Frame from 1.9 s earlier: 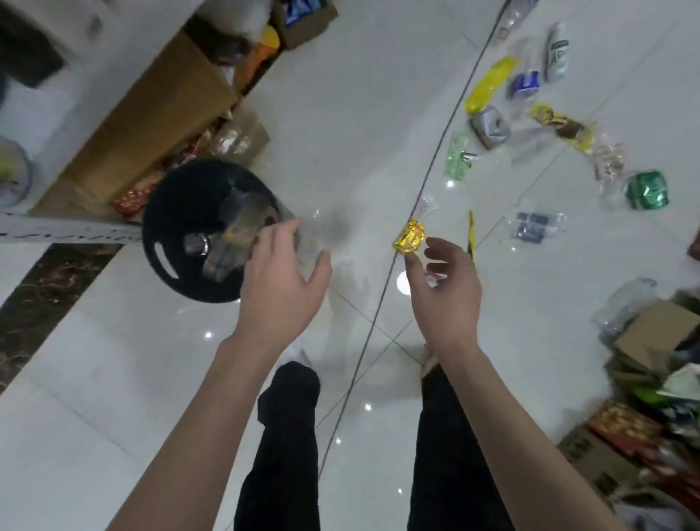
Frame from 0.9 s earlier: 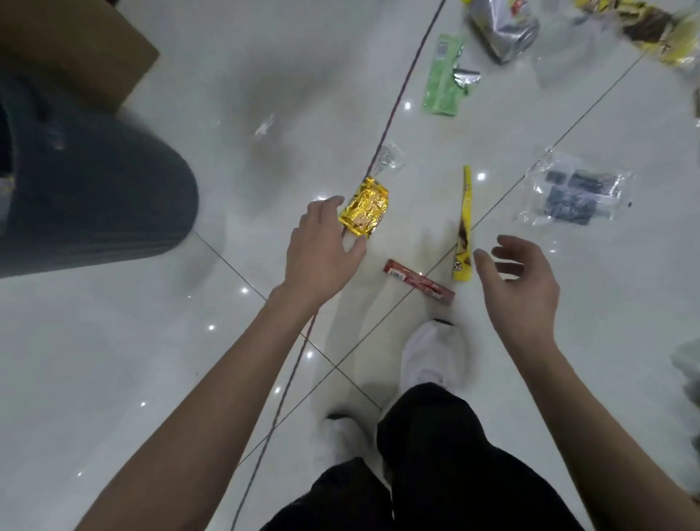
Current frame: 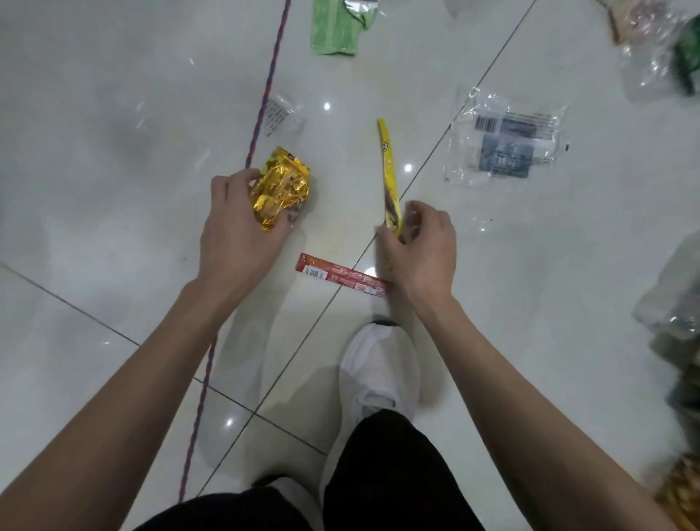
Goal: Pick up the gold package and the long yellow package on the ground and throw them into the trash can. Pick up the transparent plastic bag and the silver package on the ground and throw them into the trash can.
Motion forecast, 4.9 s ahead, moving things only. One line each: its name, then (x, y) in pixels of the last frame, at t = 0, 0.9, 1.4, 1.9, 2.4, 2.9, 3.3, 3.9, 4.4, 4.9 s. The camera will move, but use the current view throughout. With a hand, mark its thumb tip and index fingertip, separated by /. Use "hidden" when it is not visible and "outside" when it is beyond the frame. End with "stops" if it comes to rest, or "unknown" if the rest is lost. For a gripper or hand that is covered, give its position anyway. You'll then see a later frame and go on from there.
gold foil package: (281, 187) (98, 161) hidden outside stops
long narrow yellow package: (389, 181) outside hidden hidden hidden hidden hidden hidden hidden hidden
small transparent plastic bag: (280, 115) (280, 115) (280, 115) (280, 115) (280, 115) (280, 115) (280, 115) (280, 115) (280, 115) (341, 122)

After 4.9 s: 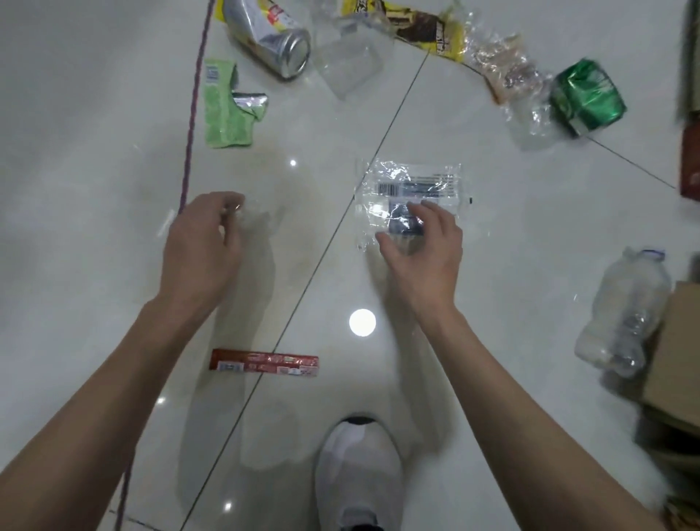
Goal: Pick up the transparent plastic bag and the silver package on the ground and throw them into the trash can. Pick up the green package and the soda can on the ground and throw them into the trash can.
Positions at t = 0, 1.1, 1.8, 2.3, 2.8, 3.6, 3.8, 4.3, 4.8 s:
clear silvery package with dark print: (409, 200) (347, 37) hidden outside outside stops

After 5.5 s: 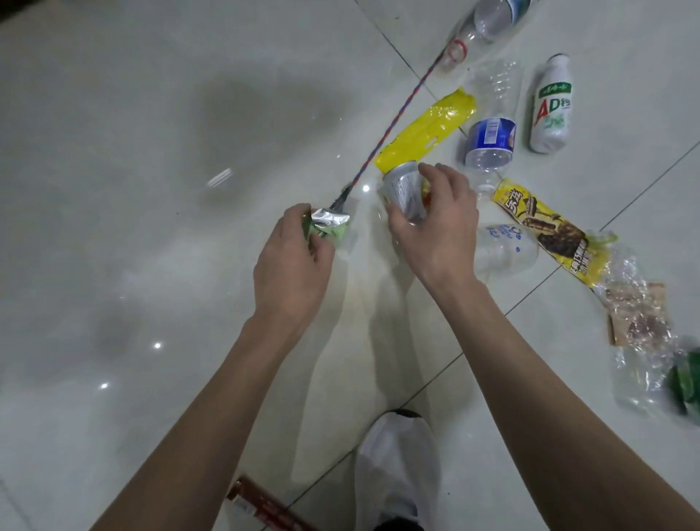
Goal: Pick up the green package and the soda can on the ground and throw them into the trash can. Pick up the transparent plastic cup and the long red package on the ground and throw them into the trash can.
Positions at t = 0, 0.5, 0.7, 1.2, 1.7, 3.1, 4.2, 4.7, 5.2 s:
light green foil package: (329, 219) (273, 207) (212, 215) hidden hidden outside stops
silver and yellow soda can: (407, 193) (389, 186) (385, 168) hidden hidden outside stops
transparent plastic cup: (504, 247) (504, 247) (504, 247) (504, 247) (504, 247) (504, 247) (504, 247) (484, 255) (395, 285)
left hand: (315, 236)/(310, 209) (245, 226)/(238, 192) (119, 240)/(106, 186) unknown
right hand: (391, 210)/(419, 173) (357, 201)/(406, 154) (334, 149)/(413, 73) unknown

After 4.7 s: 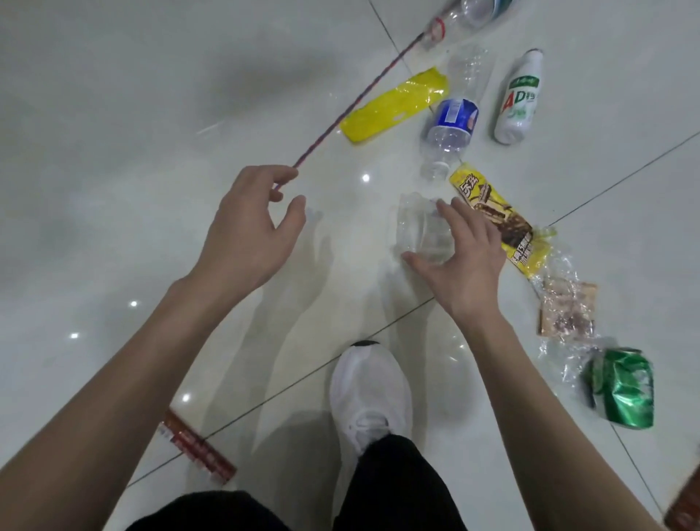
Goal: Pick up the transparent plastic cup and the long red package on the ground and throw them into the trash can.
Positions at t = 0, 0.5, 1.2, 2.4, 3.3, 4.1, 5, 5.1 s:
transparent plastic cup: (428, 229) (338, 242) (190, 314) (161, 309) hidden hidden hidden hidden
long red stick package: (197, 447) (197, 447) (197, 447) (222, 344) hidden outside stops
left hand: (297, 198)/(294, 175) (197, 233)/(191, 206) (138, 403)/(128, 374) (147, 414)/(149, 411) unknown
right hand: (402, 255)/(438, 206) (317, 274)/(356, 211) (161, 376)/(196, 280) (109, 369)/(162, 275) unknown

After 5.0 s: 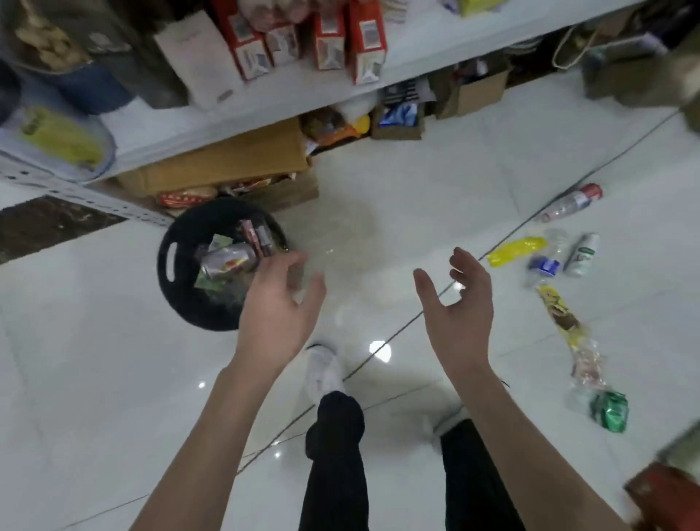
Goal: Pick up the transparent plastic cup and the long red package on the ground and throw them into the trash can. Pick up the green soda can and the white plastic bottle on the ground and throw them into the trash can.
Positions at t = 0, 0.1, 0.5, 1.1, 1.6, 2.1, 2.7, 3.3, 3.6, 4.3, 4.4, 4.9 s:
green soda can: (609, 411) (609, 411) (609, 411) (609, 411) (609, 411) (609, 411) (605, 418) (652, 411) outside outside outside (571, 246)
whitish plastic bottle with blue neck ring: hidden hidden hidden (596, 522) (596, 522) (596, 522) (559, 507) (613, 513) outside outside outside outside
left hand: (320, 271)/(307, 257) (382, 274)/(369, 258) outside/(688, 306) outside outside (661, 454)/(678, 451) (605, 436)/(634, 441) (678, 449)/outside outside outside outside outside
right hand: (420, 272)/(455, 250) (482, 282)/(518, 263) outside outside outside outside (566, 498)/(570, 523) (644, 511)/outside outside outside outside outside

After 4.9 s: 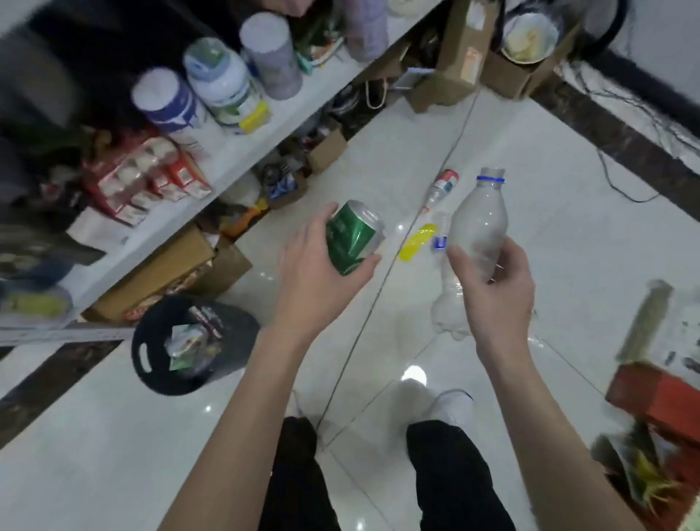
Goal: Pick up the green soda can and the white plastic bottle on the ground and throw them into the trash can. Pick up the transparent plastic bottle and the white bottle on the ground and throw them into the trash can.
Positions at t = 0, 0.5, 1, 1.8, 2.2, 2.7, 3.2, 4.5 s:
green soda can: (353, 237) (175, 343) (181, 372) stops
whitish plastic bottle with blue neck ring: (472, 250) (255, 296) (231, 310) (169, 339) stops
transparent bottle with blue label: (440, 240) (440, 240) (440, 240) (440, 240) (440, 240) (440, 240) (440, 240) (450, 180)
white AD milk bottle: (464, 223) (464, 223) (464, 223) (464, 223) (464, 223) (464, 223) (464, 223) (505, 183)
left hand: (378, 256)/(337, 204) (96, 369)/(71, 352) (41, 382)/(30, 374) (175, 308)/(164, 298) (398, 222)/(384, 204) (465, 196)/(448, 183) (451, 224)/(442, 213) (464, 190)/(441, 163)
right hand: (452, 247)/(482, 234) (146, 320)/(181, 300) (106, 340)/(144, 314) (248, 283)/(275, 264) (482, 226)/(510, 219) (536, 209)/(557, 205) (483, 215)/(496, 212) (505, 186)/(518, 179)

